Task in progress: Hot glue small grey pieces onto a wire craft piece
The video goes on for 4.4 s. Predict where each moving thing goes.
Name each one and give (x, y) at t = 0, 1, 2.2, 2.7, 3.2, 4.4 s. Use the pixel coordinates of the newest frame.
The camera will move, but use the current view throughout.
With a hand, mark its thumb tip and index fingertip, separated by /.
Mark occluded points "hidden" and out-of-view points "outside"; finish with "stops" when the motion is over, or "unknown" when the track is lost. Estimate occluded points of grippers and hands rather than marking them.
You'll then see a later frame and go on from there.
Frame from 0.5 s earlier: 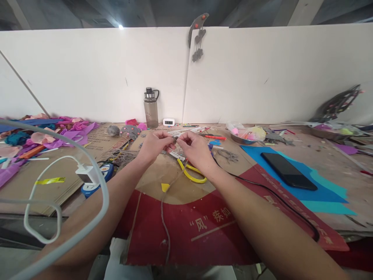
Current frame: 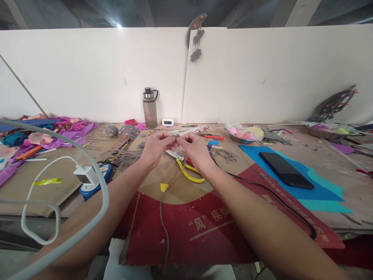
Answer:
small grey wire craft piece: (177, 138) (174, 137) (150, 123) (156, 125) stops
length of grey cord: (161, 207) (161, 204) (158, 183) stops
blue hot glue gun: hidden hidden (201, 148) (202, 132) (182, 124) (180, 127)
left hand: (178, 137)/(174, 139) (175, 137)/(171, 140) (150, 124)/(148, 128) (156, 125)/(154, 129) stops
right hand: (178, 138)/(181, 142) (178, 138)/(179, 137) (197, 150)/(200, 151) (202, 142)/(201, 142) (182, 139)/(180, 128) (181, 140)/(178, 128)

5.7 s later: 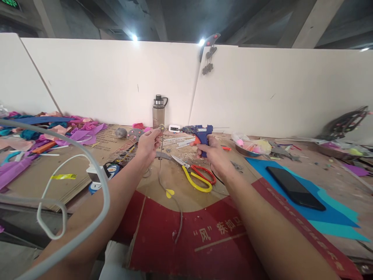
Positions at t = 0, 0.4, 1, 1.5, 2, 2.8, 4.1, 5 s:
small grey wire craft piece: (161, 128) (176, 134) (184, 137) (185, 138) (188, 139) (188, 140) (187, 140) (183, 140)
length of grey cord: (165, 190) (165, 190) (171, 192) stops
blue hot glue gun: (201, 133) (198, 153) stops
left hand: (163, 130)/(160, 134) (175, 136)/(174, 137) (183, 138)/(181, 143) (185, 139)/(182, 143) (188, 141)/(186, 144) (188, 142)/(185, 146) (187, 143)/(185, 143) (185, 140)/(182, 144)
right hand: (197, 145)/(198, 141) (195, 145)/(201, 143) (187, 140)/(189, 141) (188, 139)/(188, 139) (189, 141)/(189, 144) (187, 141)/(189, 144) (191, 140)/(190, 142) (189, 145)/(188, 146)

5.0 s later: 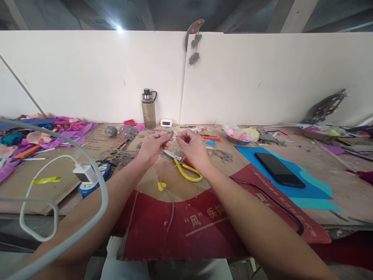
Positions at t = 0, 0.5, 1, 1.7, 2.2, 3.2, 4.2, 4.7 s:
small grey wire craft piece: (171, 134) (155, 126) (157, 125) (157, 125) (158, 125) (158, 125) (164, 129) (176, 136)
length of grey cord: (163, 185) (176, 186) (181, 183) stops
blue hot glue gun: hidden (187, 145) (185, 137) (182, 123) (181, 125) (179, 128) (192, 149) hidden
left hand: (173, 134)/(171, 138) (157, 127)/(156, 129) (158, 126)/(155, 129) (157, 126)/(156, 131) (159, 127)/(157, 131) (159, 127)/(157, 132) (167, 131)/(163, 135) (177, 137)/(173, 142)
right hand: (178, 138)/(177, 139) (175, 155)/(176, 163) unknown

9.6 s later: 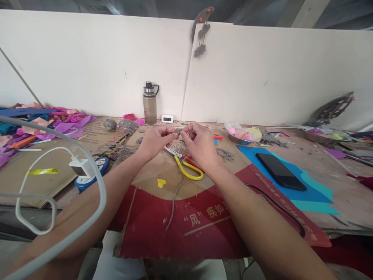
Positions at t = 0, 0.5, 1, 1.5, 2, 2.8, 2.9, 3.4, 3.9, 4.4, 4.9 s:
small grey wire craft piece: (179, 133) (179, 134) (178, 133) (173, 135) (158, 125) (128, 106) (138, 114) (151, 122) (153, 122) (148, 120) (152, 121)
length of grey cord: (182, 180) (182, 180) (183, 179) (183, 181) (191, 162) hidden hidden hidden hidden hidden hidden
scissors with yellow and red handles: (186, 163) (186, 163) (186, 163) (186, 163) (186, 163) (186, 163) (186, 163) (179, 162) (179, 151) (171, 154) (171, 155)
left hand: (179, 135)/(177, 139) (181, 137)/(177, 141) (179, 138)/(175, 143) (172, 136)/(169, 140) unknown
right hand: (184, 132)/(183, 134) (183, 133)/(183, 135) (182, 135)/(183, 136) (178, 137)/(179, 136) (181, 126)/(182, 132) (189, 127)/(191, 125) (187, 126)/(188, 120) (188, 168)/(186, 160) (177, 165)/(171, 143) (167, 164)/(160, 150) (172, 162)/(166, 145)

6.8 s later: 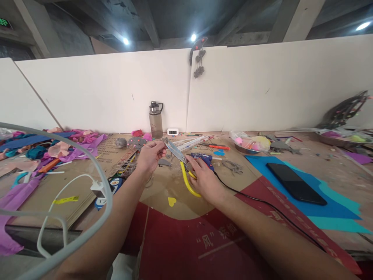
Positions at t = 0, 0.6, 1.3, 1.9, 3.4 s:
small grey wire craft piece: (166, 141) (166, 141) (168, 143) (162, 139) (187, 158)
scissors with yellow and red handles: (186, 167) (187, 165) (189, 166) (189, 183) (195, 186)
left hand: (168, 142)/(166, 146) (169, 142)/(166, 147) (167, 143)/(167, 146) (164, 141)/(162, 144) (186, 153)/(186, 157)
right hand: (192, 174)/(185, 156) (192, 172)/(187, 155) (193, 171)/(190, 155) (192, 187)/(188, 176) (187, 158)/(191, 159)

